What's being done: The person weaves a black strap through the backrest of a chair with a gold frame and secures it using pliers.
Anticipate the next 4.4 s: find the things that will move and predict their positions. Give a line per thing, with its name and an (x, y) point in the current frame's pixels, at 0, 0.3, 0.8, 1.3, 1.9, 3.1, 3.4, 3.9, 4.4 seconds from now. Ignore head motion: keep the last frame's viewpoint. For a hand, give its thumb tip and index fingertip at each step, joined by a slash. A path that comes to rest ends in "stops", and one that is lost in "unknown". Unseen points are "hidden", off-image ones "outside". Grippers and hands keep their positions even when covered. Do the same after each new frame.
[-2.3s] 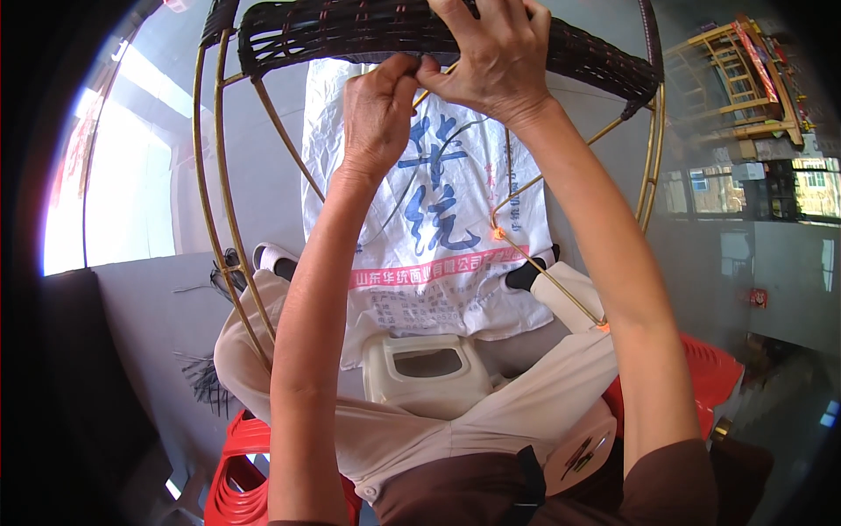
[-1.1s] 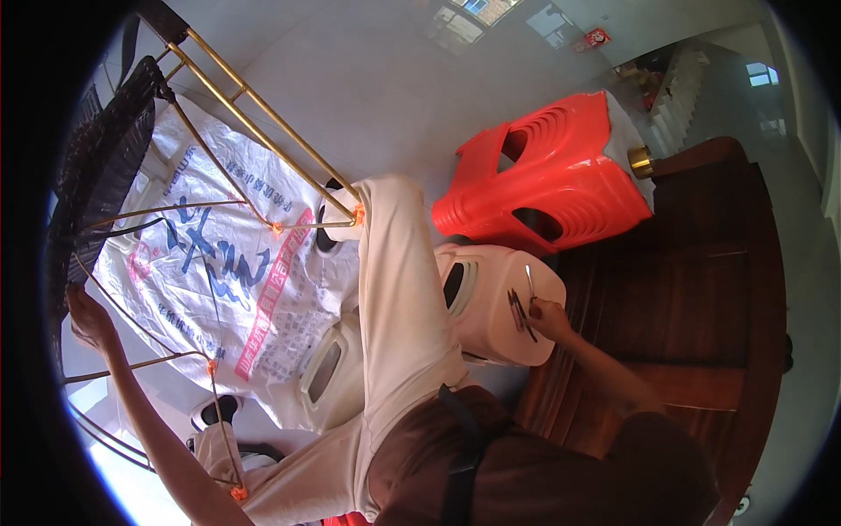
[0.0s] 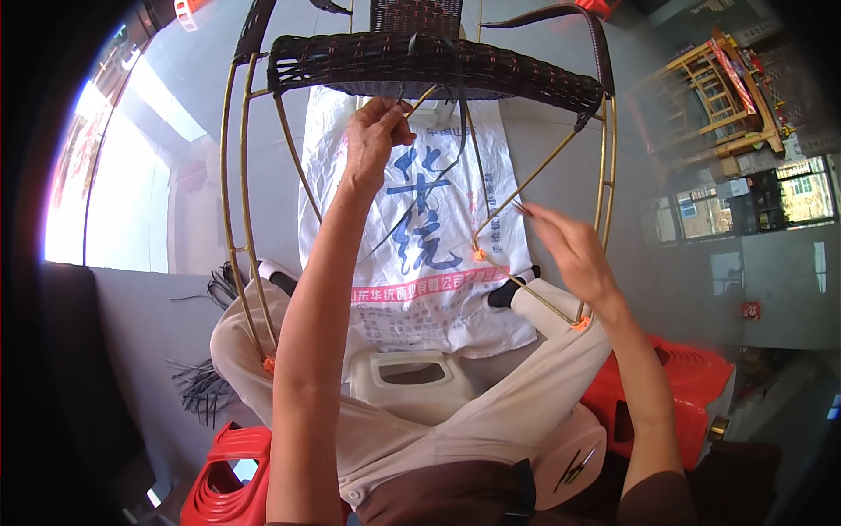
long black strap: (460, 138) (449, 155) (442, 164) (450, 156) (449, 158) (450, 159) (450, 159) (464, 129) (466, 136)
small pink-handled pliers: (523, 210) (426, 102) (407, 101) (407, 100) (406, 99) (416, 106) (469, 169) (481, 177) (480, 106)
left hand: (396, 106)/(406, 110) (402, 105)/(409, 111) (403, 105)/(414, 110) (402, 106)/(410, 111) (401, 106)/(411, 112) (382, 128)/(392, 132) (408, 231)/(427, 222) (449, 93)/(449, 89) (447, 96)/(450, 98)
right hand: (542, 224)/(531, 213) (434, 112)/(436, 117) (413, 95)/(415, 102) (410, 95)/(414, 104) (405, 97)/(412, 104) (413, 107)/(416, 114) (474, 171)/(498, 189) (487, 184)/(484, 183) (487, 110)/(486, 110)

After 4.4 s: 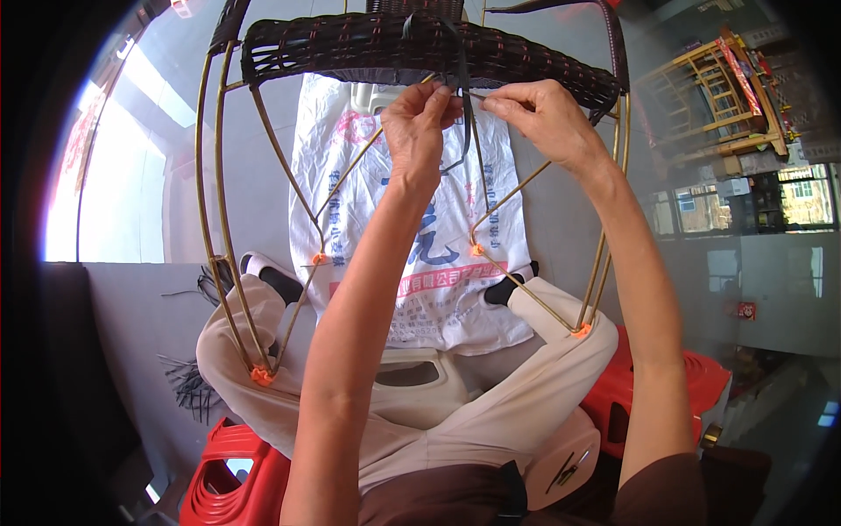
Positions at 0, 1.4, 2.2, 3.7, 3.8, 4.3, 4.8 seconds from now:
long black strap: (467, 131) (451, 125) (454, 120) (450, 114) (449, 121) (443, 91) (444, 108)
small pink-handled pliers: (484, 99) (454, 87) (491, 109) (463, 88) (461, 87) (447, 88) (445, 84)
left hand: (446, 86)/(450, 88) (444, 88)/(448, 97) (443, 90)/(446, 95) (443, 92)/(440, 90) (440, 92)/(439, 92) (442, 93)/(448, 100) (441, 126)/(447, 131)
right hand: (491, 103)/(490, 102) (456, 85)/(464, 101) (494, 109)/(483, 127) (471, 93)/(478, 105) (467, 95)/(474, 104) (447, 85)/(454, 103) (448, 87)/(450, 101)

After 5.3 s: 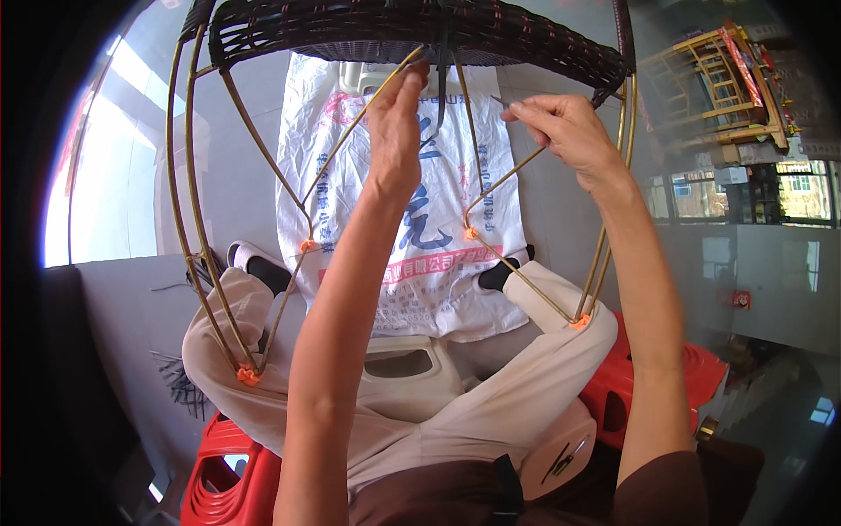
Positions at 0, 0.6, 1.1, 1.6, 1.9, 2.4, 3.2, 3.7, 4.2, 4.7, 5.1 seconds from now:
long black strap: (442, 92) (446, 106) (448, 109) (444, 116) (445, 112) (445, 125) (428, 123) (427, 116) (432, 119) stops
small pink-handled pliers: (505, 107) (466, 69) (461, 62) (457, 59) (436, 57) (437, 58) (410, 69) (427, 75) (436, 88) (454, 110) (442, 94)
left hand: (418, 80)/(425, 71) (433, 65)/(441, 62) (438, 67)/(442, 64) (432, 64)/(435, 63) (428, 67)/(431, 65) (427, 68)/(429, 67) (404, 70)/(414, 68) (412, 80)/(417, 76) stops
right hand: (513, 108)/(507, 123) (468, 73)/(472, 80) (468, 66)/(472, 72) (474, 64)/(482, 72) (457, 58)/(468, 62) (466, 55)/(477, 67) (452, 66)/(455, 77) (457, 78)/(465, 88) (465, 88)/(464, 91) (470, 115)/(467, 112) (453, 95)/(460, 86)

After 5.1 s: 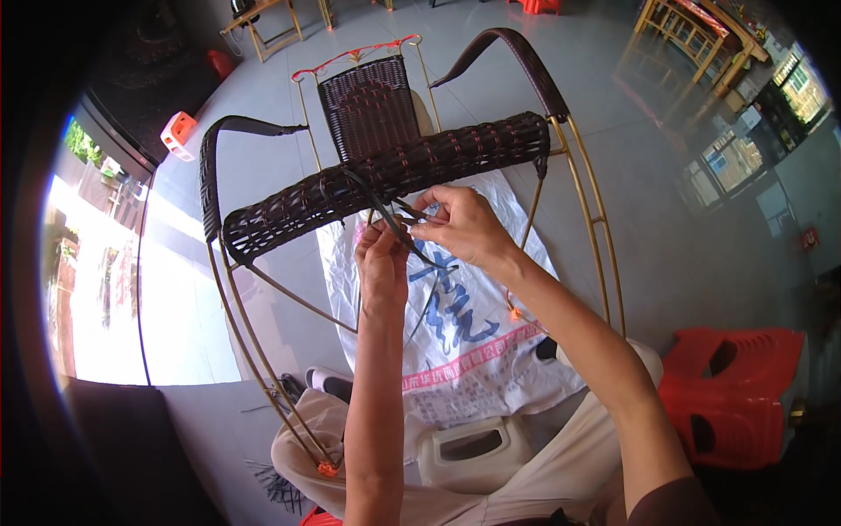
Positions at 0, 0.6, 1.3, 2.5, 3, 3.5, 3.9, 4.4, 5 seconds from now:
dark wicker chair with gold frame: (384, 175) (384, 175) (384, 175) (384, 175) (384, 175) (383, 190) (396, 178) (398, 199) (401, 225)
long black strap: (417, 251) (416, 249) (413, 249) (431, 276) stops
small pink-handled pliers: (420, 221) (406, 211) (395, 212) (686, 472) (679, 503) outside stops
right hand: (414, 232)/(421, 218) (402, 218)/(412, 212) (400, 214)/(409, 212) (685, 473)/(688, 473) (656, 483)/(659, 484) (652, 216)/(663, 195) (580, 151)/(594, 162) (588, 164)/(602, 183) (608, 184)/(619, 207)

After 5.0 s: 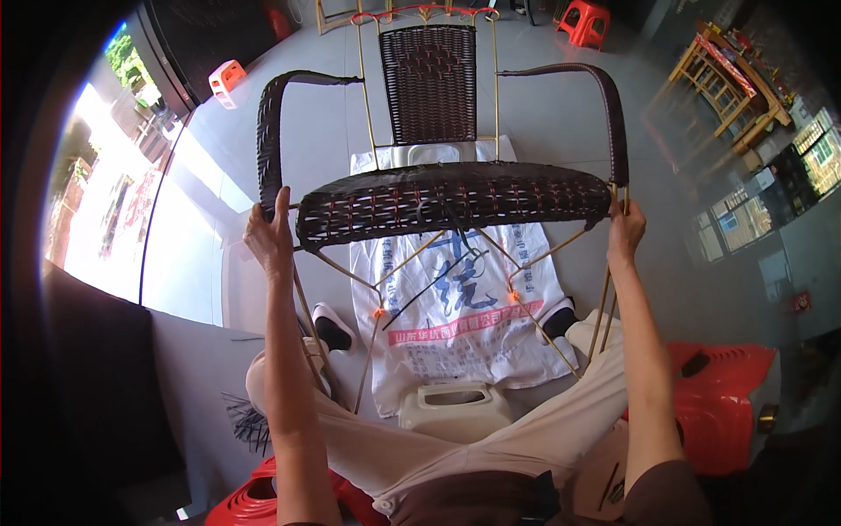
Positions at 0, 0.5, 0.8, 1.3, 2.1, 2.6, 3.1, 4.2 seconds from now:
long black strap: (463, 254) (463, 254) (463, 254) (466, 308) (584, 323) (626, 281) (557, 298) (444, 298)
left hand: (284, 189)/(272, 217) (286, 195)/(277, 221) (284, 197)/(275, 222) (297, 214)/(255, 195) (453, 322)/(472, 310) (381, 224)/(389, 190) (424, 224)/(439, 200) (433, 323)/(456, 353)
right hand: (610, 193)/(615, 213) (620, 197)/(634, 198) (455, 229)/(465, 196) (465, 354)/(473, 346) (751, 324)/(752, 321) (828, 350)/(830, 339) (797, 330)/(805, 308) (484, 338)/(473, 313)

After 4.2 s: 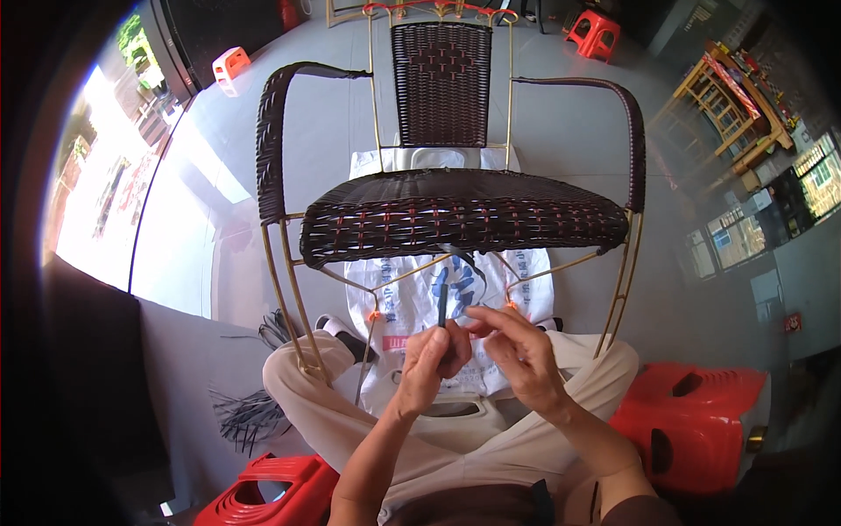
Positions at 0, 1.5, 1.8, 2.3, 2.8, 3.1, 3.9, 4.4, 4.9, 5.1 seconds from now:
long black strap: (443, 305) (442, 330) (441, 329) (434, 266) (437, 261) (432, 256) (417, 269) (418, 269) (411, 271) (417, 263)
left hand: (435, 327)/(455, 358) (433, 260)/(405, 199) (435, 262)/(405, 201) (425, 263)/(408, 201) (424, 275)/(428, 226) (421, 253)/(424, 227) (422, 243)/(419, 229) stops
right hand: (485, 345)/(475, 320) (444, 269)/(436, 274) (443, 266)/(435, 272) (441, 263)/(437, 265) (443, 263)/(438, 268) (442, 263)/(435, 268) (440, 265)/(435, 270) (443, 261)/(435, 267) (440, 259)/(432, 261) (440, 256)/(433, 257)

